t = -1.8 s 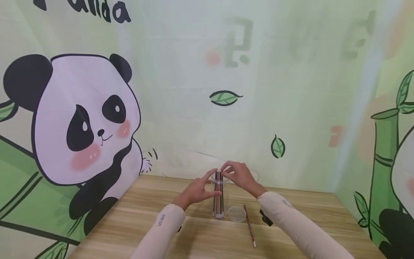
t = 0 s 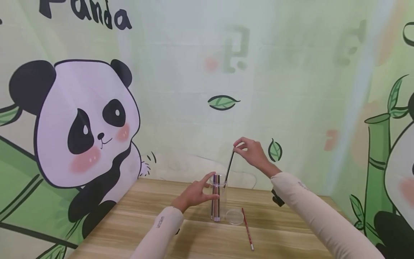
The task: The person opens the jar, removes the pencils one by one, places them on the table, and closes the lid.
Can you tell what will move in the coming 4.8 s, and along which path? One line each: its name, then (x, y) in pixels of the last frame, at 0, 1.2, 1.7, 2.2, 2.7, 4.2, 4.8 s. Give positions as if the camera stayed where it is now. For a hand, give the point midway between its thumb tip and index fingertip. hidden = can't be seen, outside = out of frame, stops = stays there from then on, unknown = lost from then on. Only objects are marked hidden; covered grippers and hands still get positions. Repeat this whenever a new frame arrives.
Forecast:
black pencil: (230, 168) (235, 158) (246, 169) (253, 189) (254, 209) (249, 226) (248, 227)
right hand: (230, 146) (239, 136) (243, 145) (248, 162) (246, 178) (240, 198) (238, 198)

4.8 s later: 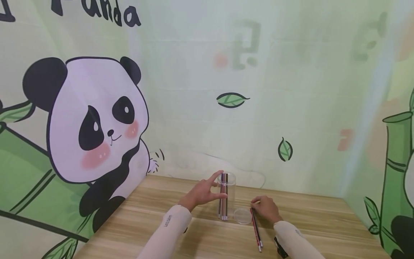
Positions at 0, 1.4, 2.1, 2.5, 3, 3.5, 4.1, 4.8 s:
right hand: (246, 198) (248, 194) (246, 183) (244, 179) (240, 174) (236, 170) (231, 169) (228, 169)

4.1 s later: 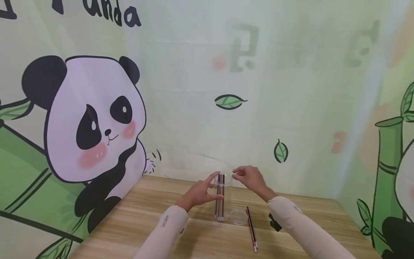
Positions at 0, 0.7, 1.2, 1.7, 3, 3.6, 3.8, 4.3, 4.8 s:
blue striped pencil: hidden hidden hidden (219, 198) (220, 198) (220, 198) (220, 198) (223, 192) (225, 187)
right hand: (228, 170) (225, 170) (221, 172) (217, 173) (218, 173) (217, 173) (218, 172) (221, 165) (223, 160)

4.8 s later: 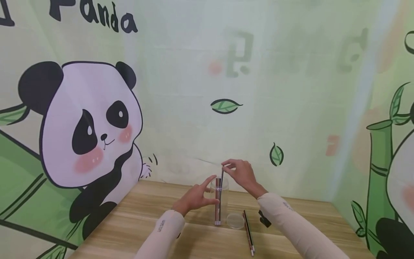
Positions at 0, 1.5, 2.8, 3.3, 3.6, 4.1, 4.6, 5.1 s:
blue striped pencil: (221, 191) (225, 174) (241, 165) (250, 179) (252, 189) (253, 202) (255, 213) (254, 221)
right hand: (219, 163) (224, 148) (240, 140) (245, 154) (246, 162) (247, 174) (248, 183) (247, 192)

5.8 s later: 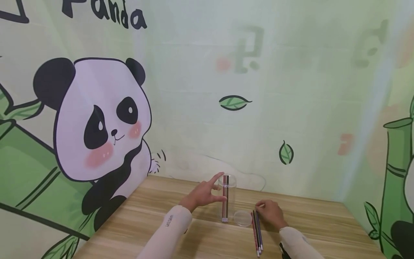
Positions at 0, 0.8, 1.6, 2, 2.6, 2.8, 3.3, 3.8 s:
right hand: (250, 201) (249, 203) (247, 192) (247, 184) (242, 174) (240, 171) (232, 169) (225, 171)

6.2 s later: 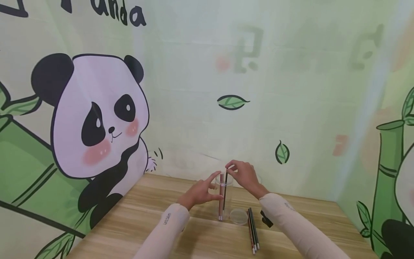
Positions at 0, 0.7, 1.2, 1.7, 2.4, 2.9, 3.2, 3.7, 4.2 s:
black pencil: (225, 191) (229, 181) (230, 174) (232, 170) (235, 162) (238, 157) (243, 161) (257, 177) (263, 200)
right hand: (223, 165) (227, 156) (229, 149) (231, 145) (235, 138) (239, 133) (244, 135) (255, 152) (258, 171)

